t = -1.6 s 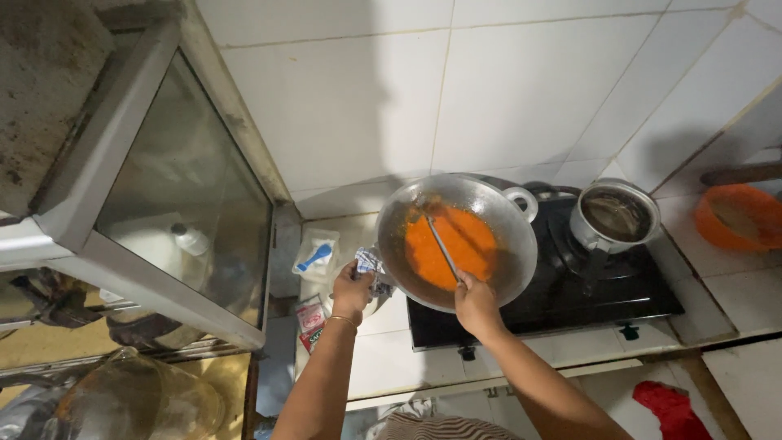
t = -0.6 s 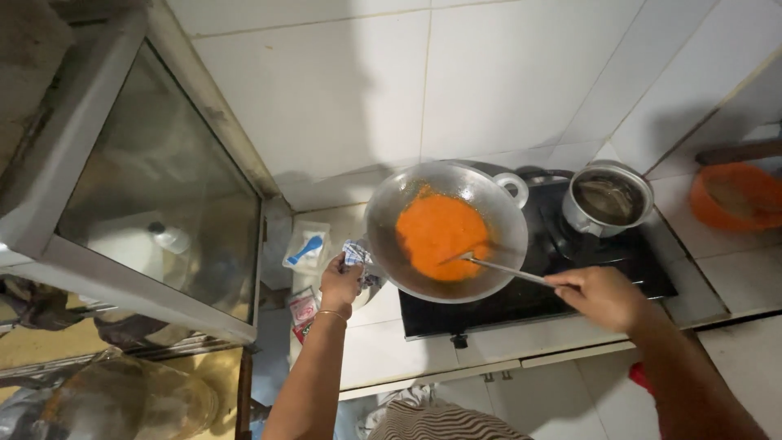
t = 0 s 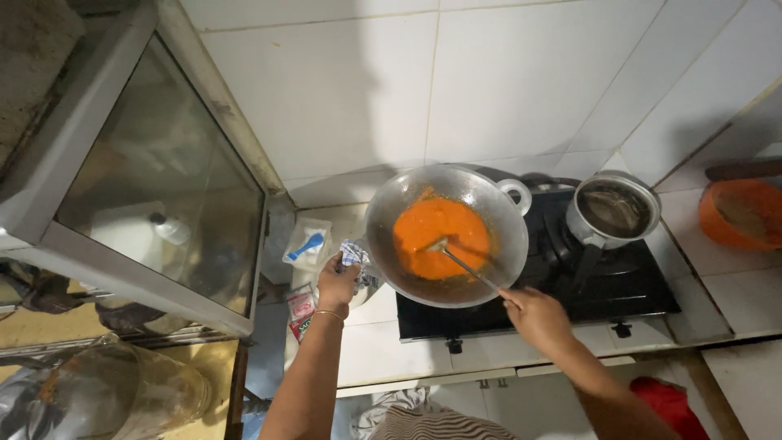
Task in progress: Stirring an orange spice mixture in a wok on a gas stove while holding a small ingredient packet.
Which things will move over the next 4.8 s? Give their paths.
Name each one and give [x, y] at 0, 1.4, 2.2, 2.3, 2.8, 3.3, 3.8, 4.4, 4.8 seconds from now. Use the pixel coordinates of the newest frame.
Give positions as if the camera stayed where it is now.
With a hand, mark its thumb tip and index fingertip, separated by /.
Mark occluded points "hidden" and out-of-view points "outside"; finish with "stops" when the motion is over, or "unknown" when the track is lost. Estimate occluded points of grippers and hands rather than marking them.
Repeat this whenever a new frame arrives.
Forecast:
long metal spatula: [470, 269] [506, 253] [486, 267] [479, 262] [461, 230] [450, 233] [445, 263] [508, 275] [476, 272]
right hand: [506, 305]/[496, 293] [548, 285]/[539, 278] [524, 299]/[514, 290] [510, 298]/[505, 289] [488, 265]/[484, 261] [466, 266]/[462, 255] [482, 301]/[471, 289] [558, 290]/[545, 285] [524, 294]/[513, 285]

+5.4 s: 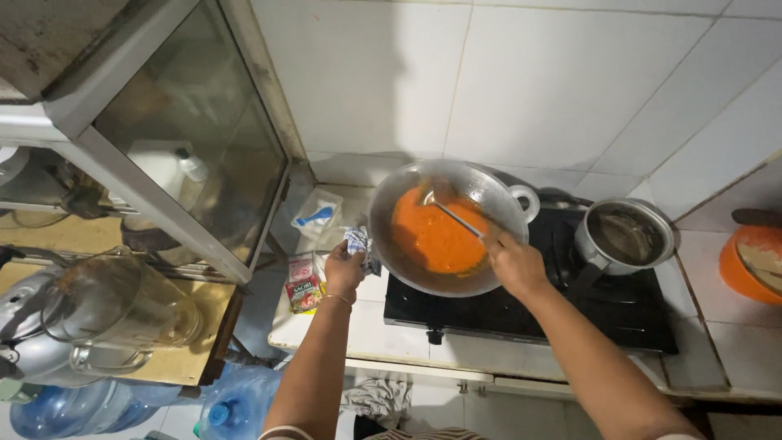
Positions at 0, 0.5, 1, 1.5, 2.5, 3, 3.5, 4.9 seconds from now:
long metal spatula: [457, 219] [500, 228] [521, 259] [509, 259] [462, 214] [472, 243] [451, 213] [427, 242]
left hand: [363, 251]/[347, 243] [365, 252]/[349, 243] [358, 247]/[344, 236] [357, 238]/[345, 227] stops
right hand: [491, 251]/[491, 249] [528, 261]/[525, 257] [567, 289]/[553, 279] [540, 293]/[532, 284] [479, 248]/[487, 254] [501, 275]/[493, 269] [463, 246]/[462, 240] [442, 279]/[439, 266]

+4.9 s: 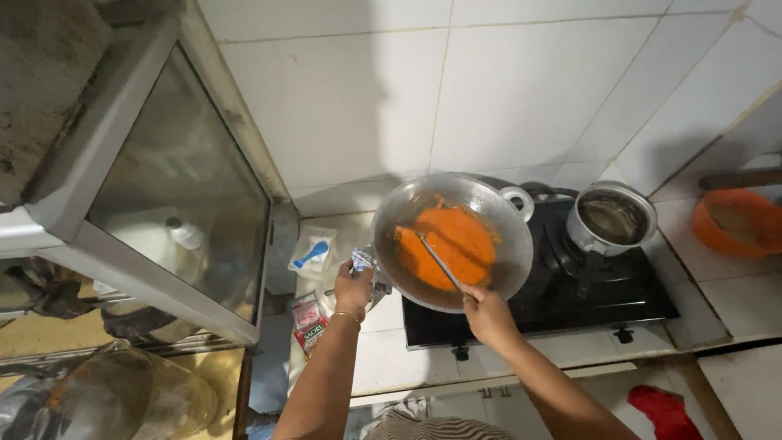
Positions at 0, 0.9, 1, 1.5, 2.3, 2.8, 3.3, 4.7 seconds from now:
long metal spatula: [441, 263] [484, 280] [479, 272] [462, 222] [518, 265] [531, 287] [482, 266] [465, 256]
left hand: [371, 268]/[354, 263] [361, 255]/[350, 250] [362, 256]/[350, 251] [363, 263]/[352, 262] [364, 258]/[351, 259] [360, 263]/[360, 260] [369, 262]/[352, 258] [373, 264]/[355, 260]
right hand: [465, 297]/[458, 284] [532, 311]/[518, 298] [523, 305]/[511, 291] [501, 253]/[496, 250] [555, 298]/[544, 290] [585, 311]/[570, 302] [515, 298]/[507, 288] [495, 290]/[485, 280]

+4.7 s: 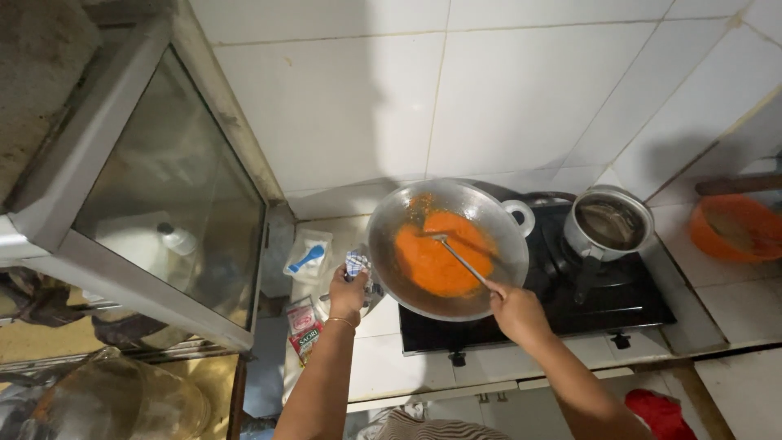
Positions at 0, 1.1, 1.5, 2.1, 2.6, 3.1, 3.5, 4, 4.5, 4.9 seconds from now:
long metal spatula: [463, 260] [471, 228] [496, 250] [509, 266] [465, 280] [487, 256] [494, 272] [469, 277] [500, 256] [501, 282]
right hand: [493, 295]/[483, 285] [514, 259]/[501, 253] [533, 282]/[524, 273] [539, 298]/[531, 290] [499, 307]/[494, 297] [515, 290]/[509, 278] [516, 307]/[513, 300] [507, 311]/[500, 301] [525, 301]/[521, 286] [525, 324]/[523, 315]

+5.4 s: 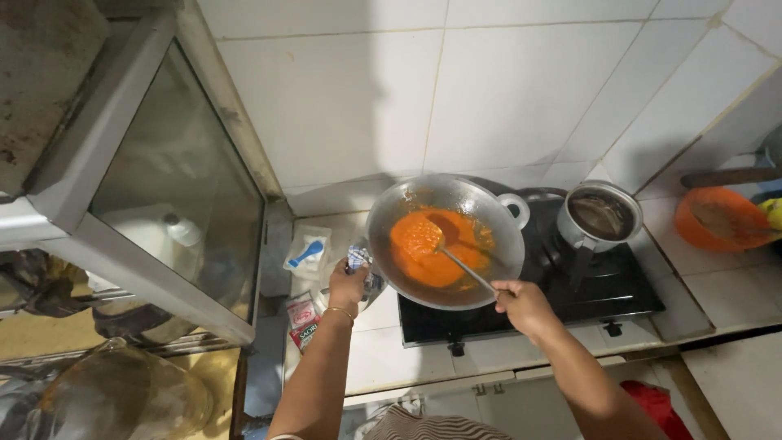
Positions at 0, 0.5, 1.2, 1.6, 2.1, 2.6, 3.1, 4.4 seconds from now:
long metal spatula: [463, 265] [503, 241] [464, 267] [485, 244] [487, 247] [446, 230] [442, 261] [448, 260]
right hand: [503, 295]/[496, 287] [522, 277]/[522, 271] [500, 298]/[494, 291] [509, 282]/[506, 269] [513, 286]/[505, 271] [463, 273]/[460, 255] [480, 294]/[471, 283] [485, 285]/[477, 275]

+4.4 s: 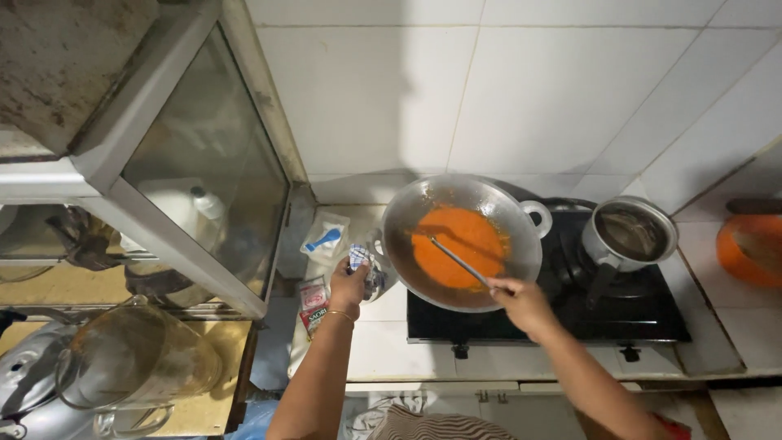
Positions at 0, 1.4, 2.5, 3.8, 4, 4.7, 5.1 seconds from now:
long metal spatula: [458, 260] [508, 266] [474, 216] [546, 289] [538, 290] [485, 251] [469, 221]
right hand: [494, 289]/[487, 279] [555, 291]/[541, 282] [519, 236]/[511, 236] [596, 317]/[586, 307] [584, 314]/[574, 305] [517, 284]/[507, 277] [492, 253]/[487, 245]

